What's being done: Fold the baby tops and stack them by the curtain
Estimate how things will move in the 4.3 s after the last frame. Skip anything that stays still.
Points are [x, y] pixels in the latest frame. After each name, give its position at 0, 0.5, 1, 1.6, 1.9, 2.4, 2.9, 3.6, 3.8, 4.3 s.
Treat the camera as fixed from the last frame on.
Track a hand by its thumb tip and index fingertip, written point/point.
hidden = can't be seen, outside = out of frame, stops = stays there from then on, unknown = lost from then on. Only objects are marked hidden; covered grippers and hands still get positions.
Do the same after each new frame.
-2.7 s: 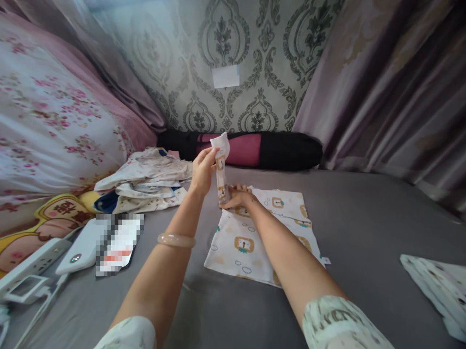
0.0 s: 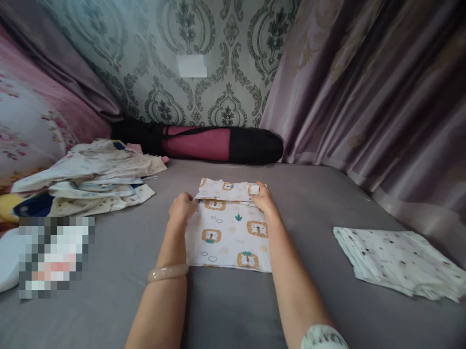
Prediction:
right hand: [252, 195]/[255, 182] [255, 197]/[256, 182] [260, 192]/[257, 182] [229, 193]/[230, 186] [232, 194]/[233, 186] [240, 194]/[245, 185] [246, 191]/[245, 183] [246, 195]/[244, 186] [246, 195]/[243, 186] [234, 194]/[231, 183]

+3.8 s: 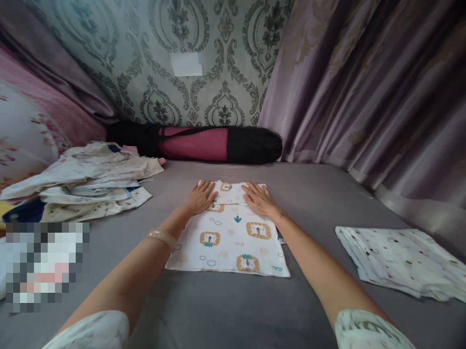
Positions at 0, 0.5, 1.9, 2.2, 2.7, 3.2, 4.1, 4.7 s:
left hand: [216, 193]/[214, 183] [227, 194]/[228, 185] [215, 192]/[208, 184] [210, 187]/[207, 182] [194, 205]/[187, 208] [189, 240]/[183, 223] [188, 245]/[185, 252] [182, 256]/[191, 252]
right hand: [245, 196]/[242, 187] [232, 195]/[230, 184] [248, 192]/[253, 184] [249, 190]/[253, 183] [254, 206]/[255, 194] [263, 266]/[256, 243] [262, 273]/[262, 258] [284, 260]/[266, 250]

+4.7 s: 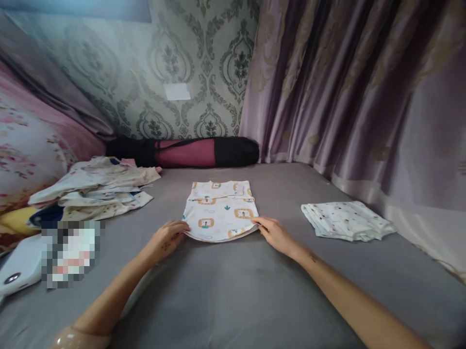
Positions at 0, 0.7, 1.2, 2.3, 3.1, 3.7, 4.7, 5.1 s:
white baby top with orange lion print: [221, 209] [221, 209] [222, 215] [223, 195] stops
left hand: [185, 233]/[192, 232] [183, 233]/[189, 228] [179, 239]/[188, 236] [194, 185]/[193, 186] [195, 187]/[190, 189] [208, 188]/[203, 186] [218, 192]/[215, 185] [218, 193]/[213, 186]
right hand: [262, 228]/[248, 222] [265, 229]/[251, 227] [272, 232]/[254, 233] [252, 184]/[252, 186] [250, 185]/[252, 187] [239, 184]/[241, 180] [221, 193]/[220, 185] [221, 193]/[222, 186]

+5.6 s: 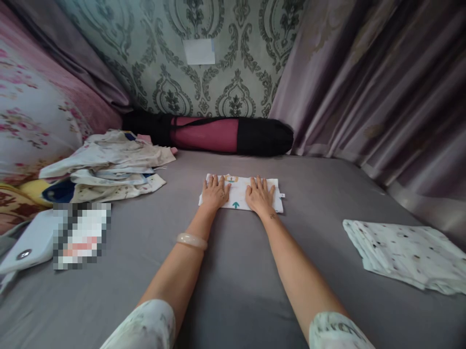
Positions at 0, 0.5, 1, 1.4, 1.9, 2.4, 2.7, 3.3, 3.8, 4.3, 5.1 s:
left hand: [229, 185]/[222, 176] [222, 180]/[216, 174] [220, 183]/[213, 176] [225, 182]/[218, 175] [217, 179]/[216, 173] [204, 178]/[206, 173] [199, 179]/[204, 171] [199, 176]/[202, 172] [198, 175]/[202, 171] [201, 173]/[204, 169] [238, 189]/[237, 180]
right hand: [250, 186]/[252, 178] [260, 182]/[265, 175] [262, 185]/[268, 179] [251, 185]/[253, 177] [248, 186]/[250, 177] [233, 186]/[236, 178] [224, 183]/[228, 175] [216, 181]/[223, 174] [208, 183]/[213, 174] [207, 181]/[212, 171] [243, 190]/[241, 181]

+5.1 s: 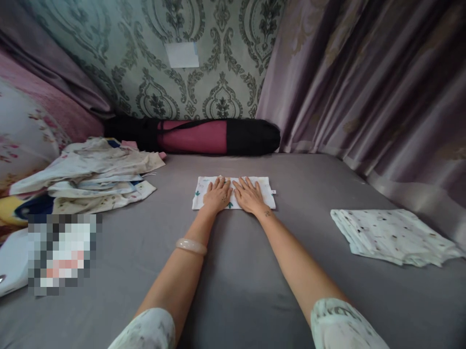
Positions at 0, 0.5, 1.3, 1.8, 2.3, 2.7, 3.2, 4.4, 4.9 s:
white baby top with orange lion print: [234, 193] [234, 193] [234, 193] [234, 193] [234, 193] [234, 193] [235, 190] [235, 208] [236, 206]
left hand: [231, 189]/[229, 181] [223, 186]/[219, 179] [215, 185]/[211, 179] [210, 180]/[210, 181] unknown
right hand: [236, 190]/[233, 182] [251, 187]/[253, 178] [256, 185]/[261, 179] [258, 180]/[259, 183] [261, 185]/[261, 181] [260, 182]/[260, 179] [268, 178]/[265, 174] [285, 225]/[267, 223] [239, 206]/[237, 194]

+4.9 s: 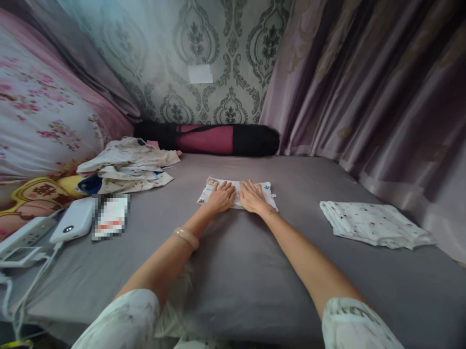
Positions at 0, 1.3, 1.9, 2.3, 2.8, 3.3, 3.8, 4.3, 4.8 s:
left hand: [234, 194]/[235, 189] [235, 190]/[233, 184] [227, 187]/[222, 181] [223, 187]/[220, 182] [216, 188]/[214, 182] [214, 191]/[215, 184] [213, 191]/[215, 183] [210, 187]/[213, 182] [199, 183]/[203, 178]
right hand: [240, 193]/[239, 185] [244, 189]/[246, 182] [253, 188]/[257, 183] [256, 188]/[260, 183] [259, 189]/[262, 184] [245, 191]/[247, 184] [237, 188]/[239, 182] [234, 189]/[236, 183] unknown

